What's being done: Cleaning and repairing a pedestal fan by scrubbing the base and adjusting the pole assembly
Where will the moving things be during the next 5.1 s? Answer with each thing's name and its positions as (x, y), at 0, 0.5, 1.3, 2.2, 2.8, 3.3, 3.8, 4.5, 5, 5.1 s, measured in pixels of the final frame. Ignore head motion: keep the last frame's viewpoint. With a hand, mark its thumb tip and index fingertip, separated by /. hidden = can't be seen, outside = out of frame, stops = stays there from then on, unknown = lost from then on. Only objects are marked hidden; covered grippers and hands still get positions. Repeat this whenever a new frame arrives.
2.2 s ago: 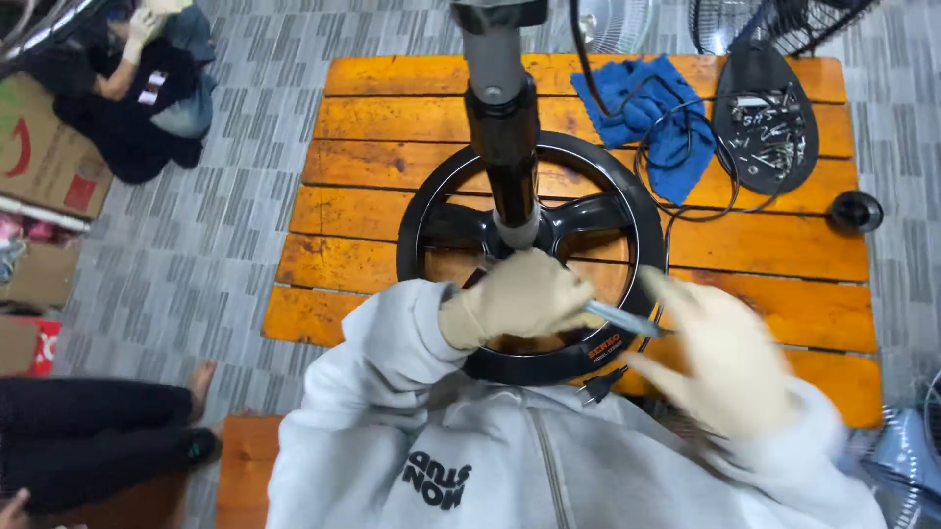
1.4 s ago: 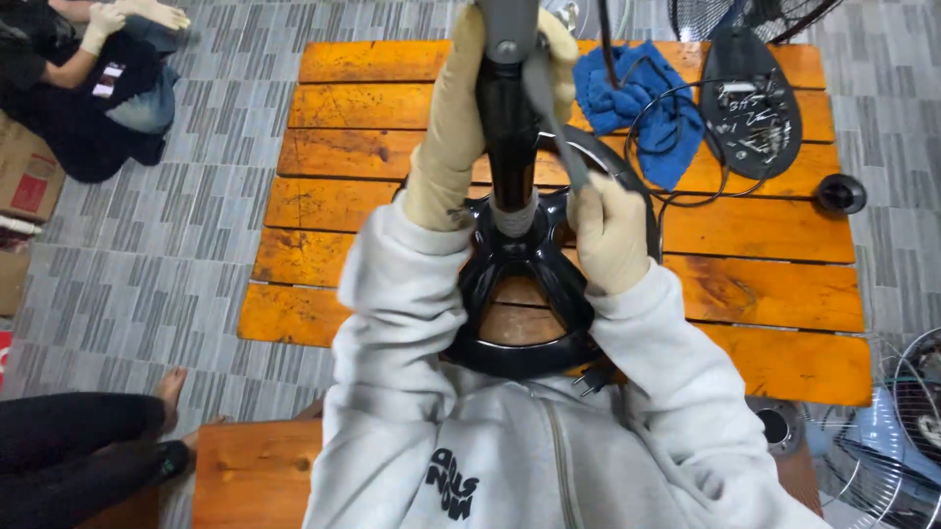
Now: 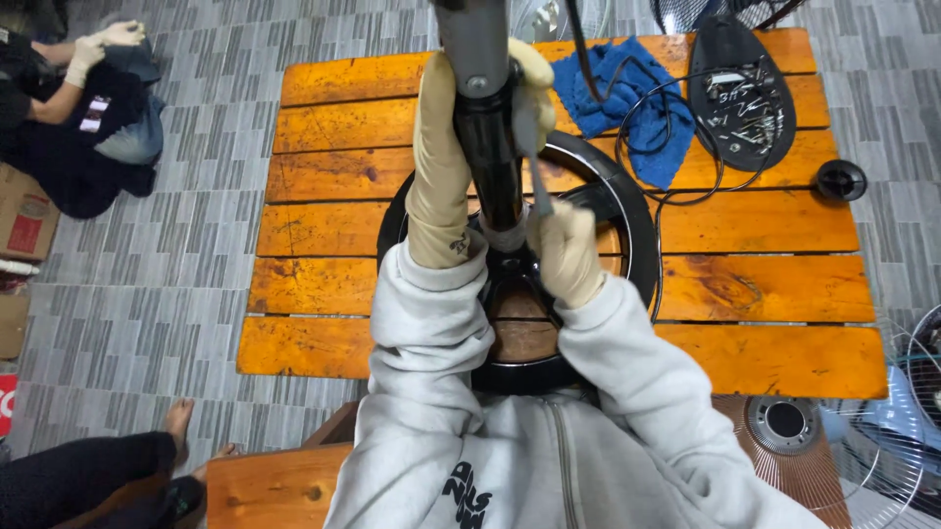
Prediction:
blue-grey toothbrush: (537, 182) (533, 219) (577, 186) (539, 185) (535, 201) (542, 188) (527, 188) (549, 228) (552, 181) (533, 165)
left hand: (435, 63)/(540, 77) (435, 63)/(539, 85) (427, 68)/(538, 83) (451, 72)/(543, 76) (457, 64)/(543, 73) (457, 64)/(539, 77) (438, 75)/(529, 78) (397, 87)/(524, 72) (478, 141)/(542, 193) (487, 149)/(539, 202)
right hand: (551, 215)/(541, 247) (554, 246)/(561, 264) (595, 208)/(622, 225) (578, 199)/(622, 204) (575, 209)/(606, 208) (579, 190)/(637, 197) (571, 199)/(620, 209) (576, 234)/(614, 237) (573, 199)/(631, 203) (551, 191)/(611, 204)

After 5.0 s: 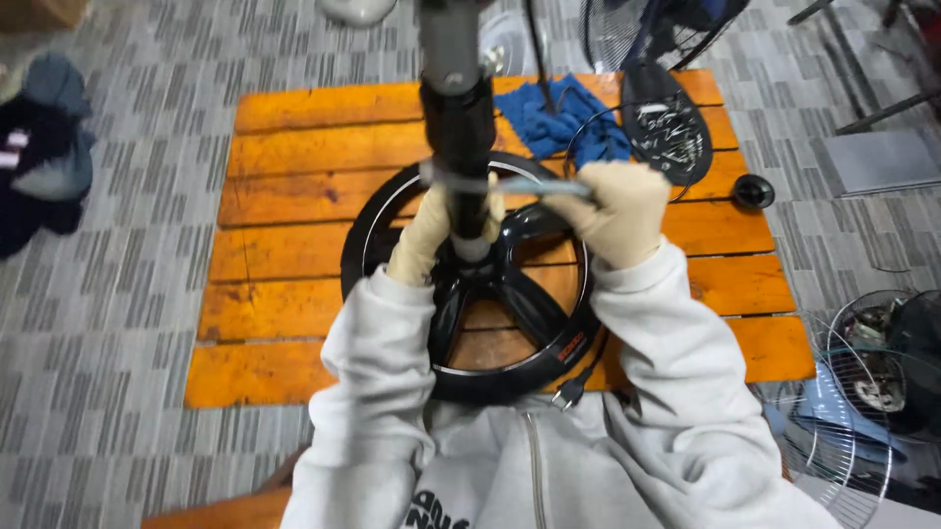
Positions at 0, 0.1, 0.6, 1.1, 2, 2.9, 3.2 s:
blue-grey toothbrush: (515, 185) (497, 170) (550, 156) (518, 172) (548, 22) outside outside
left hand: (443, 154)/(504, 202) (452, 161)/(502, 210) (433, 174)/(496, 196) (410, 79)/(504, 70) outside outside outside
right hand: (535, 200)/(586, 204) (515, 193)/(569, 204) (573, 170)/(634, 178) (552, 176)/(600, 163) (588, 44)/(644, 92) outside outside

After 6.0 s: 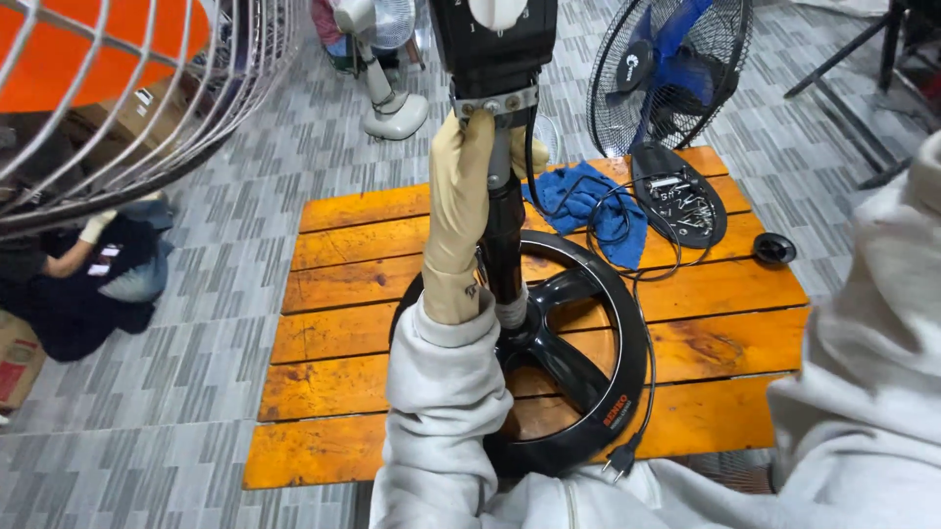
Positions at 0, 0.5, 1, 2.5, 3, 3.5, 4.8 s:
blue-grey toothbrush: hidden hidden hidden hidden hidden (539, 110) (518, 261)
left hand: (489, 126)/(514, 103) (475, 113)/(518, 131) (477, 111)/(525, 133) (478, 112)/(527, 147) (480, 114)/(532, 145) (470, 113)/(521, 150) (490, 160)/(501, 140)

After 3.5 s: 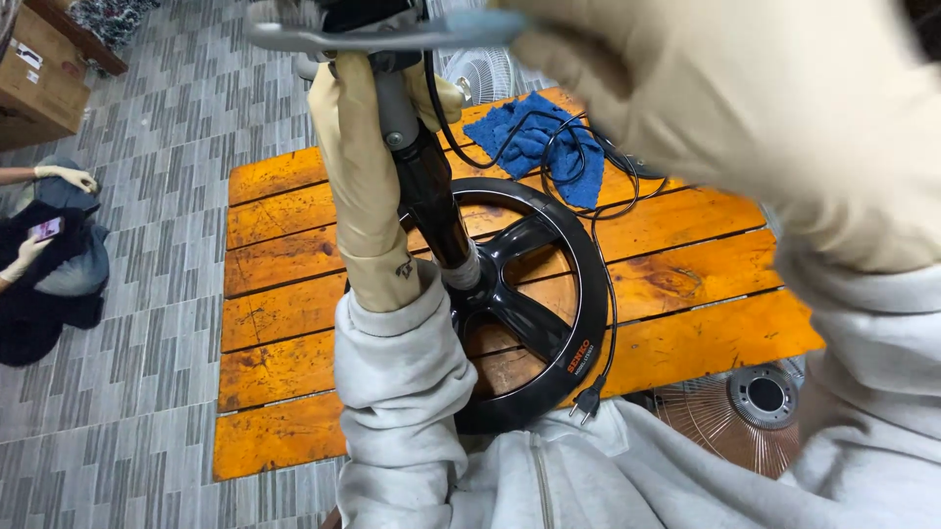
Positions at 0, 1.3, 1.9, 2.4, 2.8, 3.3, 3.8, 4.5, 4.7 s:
blue-grey toothbrush: (448, 31) (460, 219) (472, 244) (527, 224) (527, 215) (561, 208) (578, 210) (503, 208) (442, 221)
left hand: (342, 43)/(434, 87) (388, 107)/(408, 76) (407, 144)/(422, 92) (441, 226)/(459, 184) (428, 233)/(470, 206) (436, 227)/(472, 216) (444, 229)/(470, 211) (435, 230)/(478, 209) (420, 229)/(475, 210)
right hand: (532, 43)/(523, 16) (491, 236)/(478, 170) (515, 265)/(491, 229) (565, 226)/(560, 201) (551, 213)/(556, 189) (583, 195)/(592, 180) (607, 206)/(609, 183) (523, 201)/(541, 177) (476, 220)/(483, 205)

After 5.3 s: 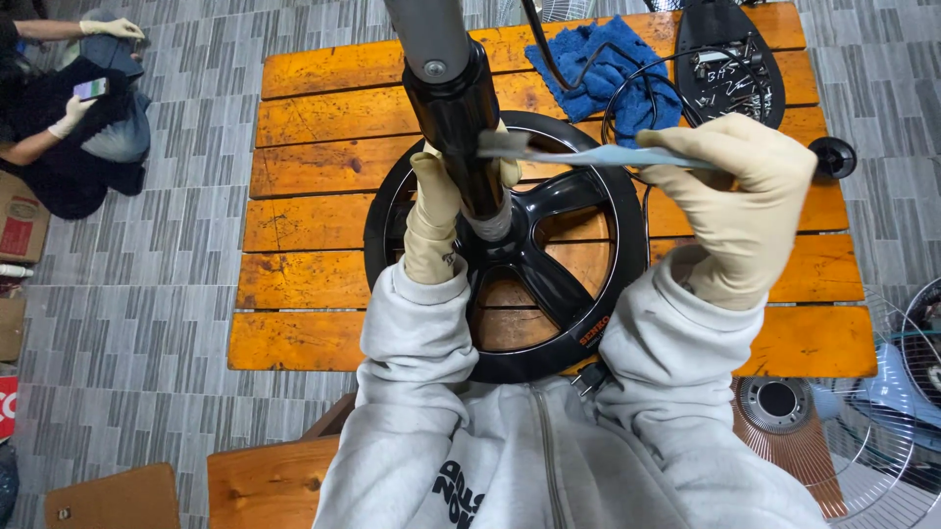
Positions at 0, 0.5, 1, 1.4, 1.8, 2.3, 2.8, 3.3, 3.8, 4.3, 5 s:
blue-grey toothbrush: (603, 154) (545, 173) (555, 163) (552, 162) (631, 135) (580, 140) (529, 154) (564, 116) (578, 150) (648, 223) (610, 225)
left hand: (417, 165)/(507, 138) (406, 160)/(513, 156) (429, 170)/(512, 156) (441, 168)/(511, 158) (452, 163)/(510, 156) (451, 172)/(514, 165) (451, 160)/(513, 155) (445, 168)/(517, 174) (449, 167)/(516, 166) (506, 243)/(474, 195) (526, 273)/(465, 219)
right hand: (633, 156)/(649, 131) (590, 171)/(612, 151) (597, 159)/(621, 131) (598, 154)/(627, 131) (673, 122)/(690, 117) (612, 161)/(603, 156) (564, 157)/(570, 143) (593, 135)/(583, 124) (602, 162)/(599, 147) (669, 243)/(675, 210) (621, 261)/(618, 225)

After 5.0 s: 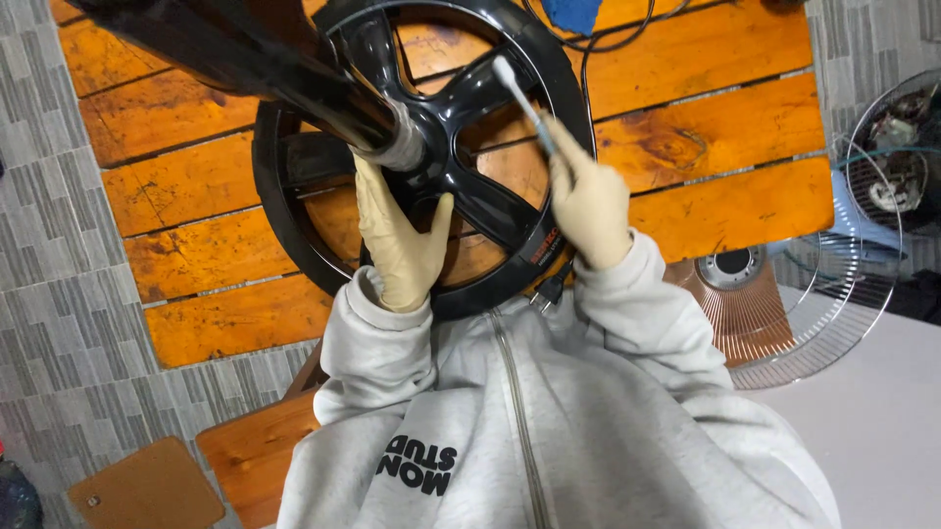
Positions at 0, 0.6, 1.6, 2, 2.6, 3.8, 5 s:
blue-grey toothbrush: (535, 121) (521, 106) (500, 125) (516, 123) (552, 124) (544, 201) (566, 166)
left hand: (450, 198)/(355, 151) (451, 201)/(364, 154) (450, 201)/(368, 160) (452, 199)/(368, 161) (447, 199)/(369, 165) (425, 204)/(376, 161) (427, 205)/(398, 163)
right hand: (554, 163)/(544, 119) (541, 147)/(527, 101) (524, 162)/(511, 125) (543, 163)/(531, 129) (574, 161)/(564, 121) (569, 199)/(551, 186) (603, 155)/(576, 151)

